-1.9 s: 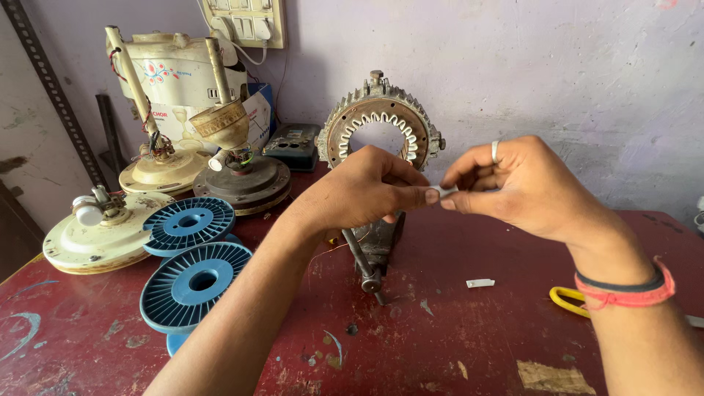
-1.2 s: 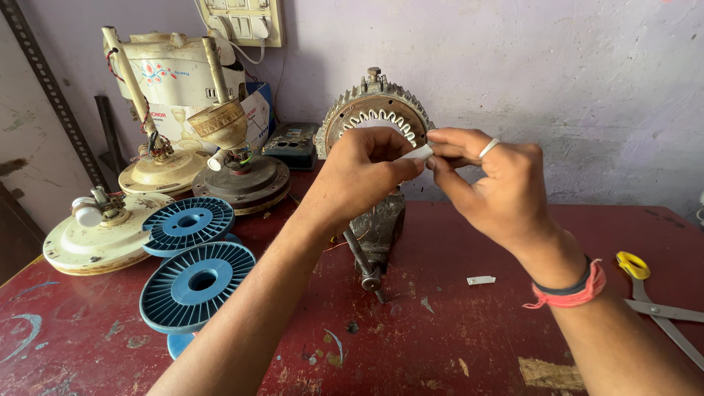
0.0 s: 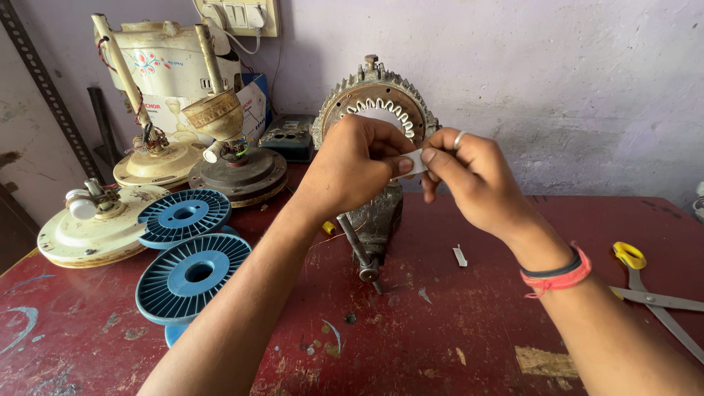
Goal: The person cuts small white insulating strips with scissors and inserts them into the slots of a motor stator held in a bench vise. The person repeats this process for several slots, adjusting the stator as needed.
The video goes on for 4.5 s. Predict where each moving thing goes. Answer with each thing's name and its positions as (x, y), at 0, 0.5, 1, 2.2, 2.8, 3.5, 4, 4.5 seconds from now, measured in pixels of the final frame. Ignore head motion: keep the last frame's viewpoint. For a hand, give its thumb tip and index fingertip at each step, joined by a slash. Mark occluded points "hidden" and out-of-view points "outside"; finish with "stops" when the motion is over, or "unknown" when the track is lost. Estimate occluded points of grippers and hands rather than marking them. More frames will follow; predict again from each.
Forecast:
yellow-handled scissors: (648, 298) (648, 298) (648, 298) (554, 254) (528, 253) (552, 202) (426, 133) (406, 136)
white insulating strip: (414, 163) (391, 145) (396, 136) (416, 173) (449, 253) (379, 110) (346, 98) (336, 92)
folded white insulating strip: (460, 256) (460, 256) (420, 301) (373, 302) stops
left hand: (408, 164)/(410, 158) (390, 144)/(390, 139) (392, 136)/(394, 133) (416, 169)/(415, 170) (438, 250)/(445, 254) (372, 104)/(382, 110) (334, 99)/(378, 89) (342, 126)/(379, 114)
right hand: (426, 154)/(419, 168) (431, 184)/(432, 193) (412, 299)/(407, 293) (527, 305)/(527, 288) (515, 266)/(534, 253) (553, 201)/(548, 191) (448, 125)/(425, 107) (422, 153)/(425, 103)

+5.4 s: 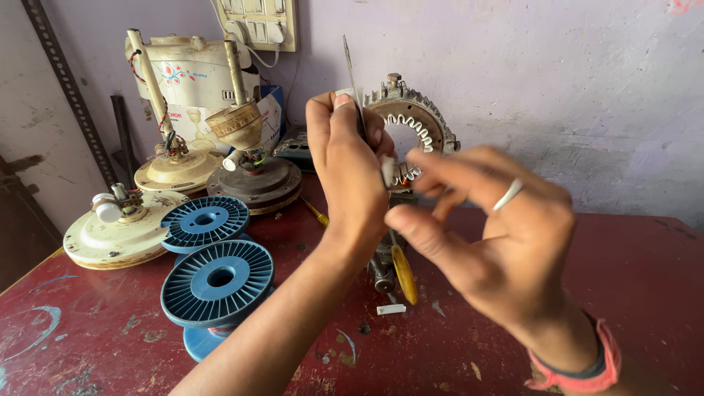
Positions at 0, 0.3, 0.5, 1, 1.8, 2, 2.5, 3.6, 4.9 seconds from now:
yellow-handled scissors: (380, 176) (401, 187) (416, 194) (393, 178) (446, 133) (424, 154) (432, 140) (424, 155) (420, 160)
white insulating strip: (345, 95) (355, 101) (368, 96) (348, 79) (365, 81) (384, 87) (397, 99) (397, 109) hidden
left hand: (342, 100)/(354, 112) (352, 103)/(365, 114) (369, 100)/(374, 116) (348, 80)/(358, 95) (361, 79)/(371, 87) (388, 92)/(395, 101) (393, 113)/(395, 115) (399, 110)/(399, 112) (390, 111)/(396, 114)
right hand: (406, 207)/(418, 165) (436, 185)/(446, 170) (571, 188)/(561, 179) (484, 194)/(485, 130) (423, 219)/(425, 152) (405, 235)/(416, 168) (408, 222)/(436, 149) (408, 231)/(420, 169) (400, 229)/(413, 175)

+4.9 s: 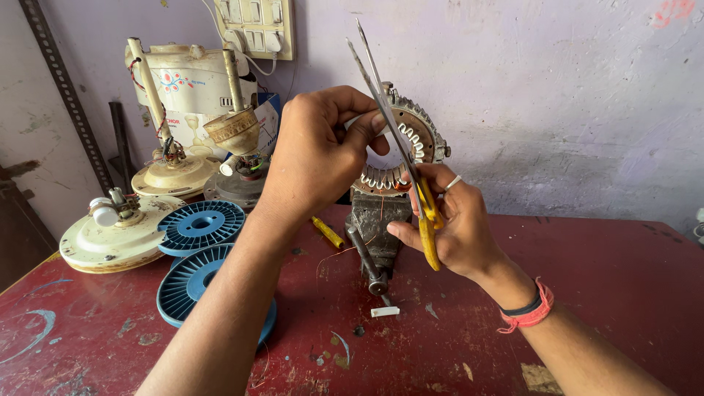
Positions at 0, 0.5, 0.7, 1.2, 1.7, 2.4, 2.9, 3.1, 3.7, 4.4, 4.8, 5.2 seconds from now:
yellow-handled scissors: (409, 165) (408, 157) (409, 156) (408, 159) (490, 122) (465, 118) (412, 149) (410, 147) (396, 141) (388, 154) stops
white insulating strip: hidden hidden hidden hidden (389, 98) (367, 99) (353, 99) (365, 102) (370, 107) (363, 108) stops
left hand: (379, 117)/(385, 121) (394, 124)/(394, 130) (390, 124)/(390, 130) (385, 121)/(388, 128) (394, 99)/(398, 103) (375, 97)/(370, 94) (367, 94)/(359, 81) (373, 108)/(371, 92) (368, 113)/(366, 101) stops
right hand: (390, 231)/(403, 180) (388, 236)/(403, 174) (391, 236)/(403, 174) (388, 231)/(400, 180) (433, 182)/(452, 141) (414, 195)/(435, 136) (383, 216)/(410, 156) (384, 217)/(410, 156) (408, 229)/(392, 176) (396, 233)/(387, 187) (392, 236)/(387, 193) (384, 238)/(383, 196)

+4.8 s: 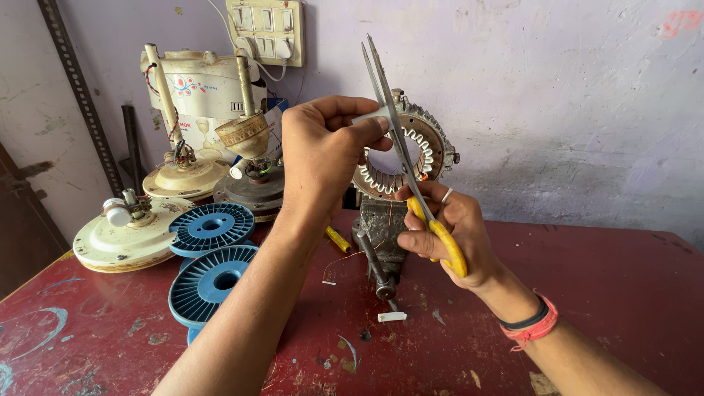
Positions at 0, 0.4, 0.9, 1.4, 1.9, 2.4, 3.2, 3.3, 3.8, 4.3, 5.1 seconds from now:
yellow-handled scissors: (405, 163) (405, 166) (441, 159) (510, 202) (479, 243) (471, 256) stops
white insulating strip: (375, 117) (372, 116) (374, 109) (380, 133) (396, 138) (396, 149) (457, 172) (457, 172) (446, 179) stops
left hand: (379, 120)/(377, 110) (380, 119)/(377, 110) (375, 111)/(374, 104) (389, 138)/(397, 121) (397, 134)/(401, 129) (402, 152)/(413, 142) (452, 173)/(455, 165) (450, 173)/(451, 167) (429, 178)/(439, 175) (431, 178)/(439, 173) (456, 190)/(443, 177)
right hand: (403, 242)/(398, 199) (395, 243)/(394, 202) (414, 219)/(416, 175) (491, 225)/(508, 194) (478, 274)/(474, 245) (461, 224)/(461, 215) (458, 179)/(458, 171) (458, 179)/(455, 174) (451, 184)/(447, 180) (453, 182)/(453, 179) (462, 176)/(451, 171)

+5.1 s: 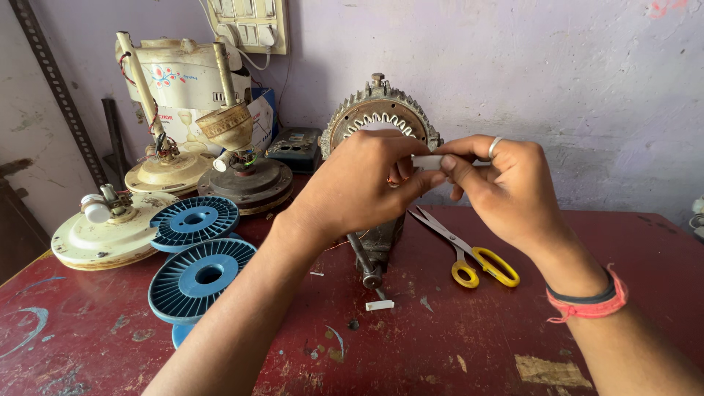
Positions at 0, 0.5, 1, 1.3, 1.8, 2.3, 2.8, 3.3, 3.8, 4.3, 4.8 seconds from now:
white insulating strip: (428, 162) (441, 150) (442, 153) (447, 142) (451, 146) (450, 137) (451, 139) (446, 141) (451, 145) (398, 173) (395, 179)
left hand: (438, 175)/(426, 162) (436, 147)/(433, 161) (432, 134)/(429, 172) (453, 162)/(444, 134) (435, 152)/(434, 150) (433, 146)/(436, 141) (441, 151)/(439, 161) (442, 161)/(440, 168) (379, 102)/(370, 99) (372, 239)/(384, 194) (366, 238)/(380, 192)
right hand: (445, 161)/(435, 157) (442, 160)/(441, 145) (454, 152)/(452, 142) (471, 138)/(467, 133) (448, 149)/(445, 144) (445, 148)/(441, 143) (458, 145)/(448, 148) (453, 146)/(444, 145) (457, 147)/(447, 143) (402, 183)/(404, 173) (398, 193)/(397, 180)

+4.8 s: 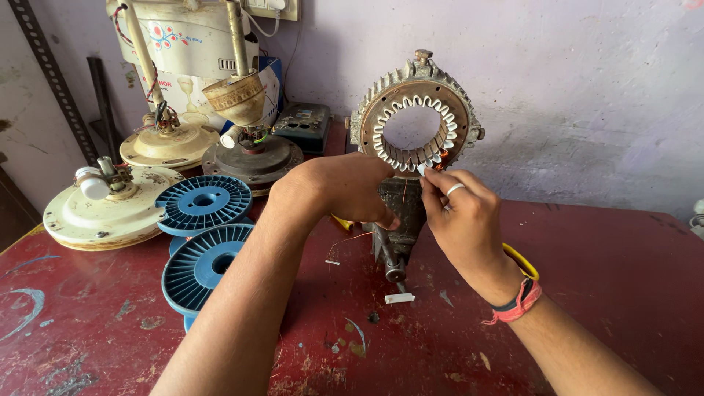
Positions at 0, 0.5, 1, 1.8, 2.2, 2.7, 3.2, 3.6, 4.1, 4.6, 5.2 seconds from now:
left hand: (392, 232)/(405, 181) (393, 230)/(392, 186) (392, 232)/(386, 189) (395, 234)/(389, 192) (393, 233)/(385, 202) (396, 233)/(379, 202) (416, 223)/(415, 182) (403, 222)/(409, 172) (411, 224)/(425, 166) (396, 199)/(404, 166) (396, 202)/(394, 178)
right hand: (425, 184)/(426, 170) (423, 185)/(424, 172) (423, 187)/(425, 172) (428, 181)/(431, 171) (421, 182)/(423, 172) (420, 181)/(421, 170) (415, 180)/(417, 167) (416, 181)/(420, 167) (416, 181)/(418, 165) (416, 174)/(423, 170) (415, 169)/(422, 173)

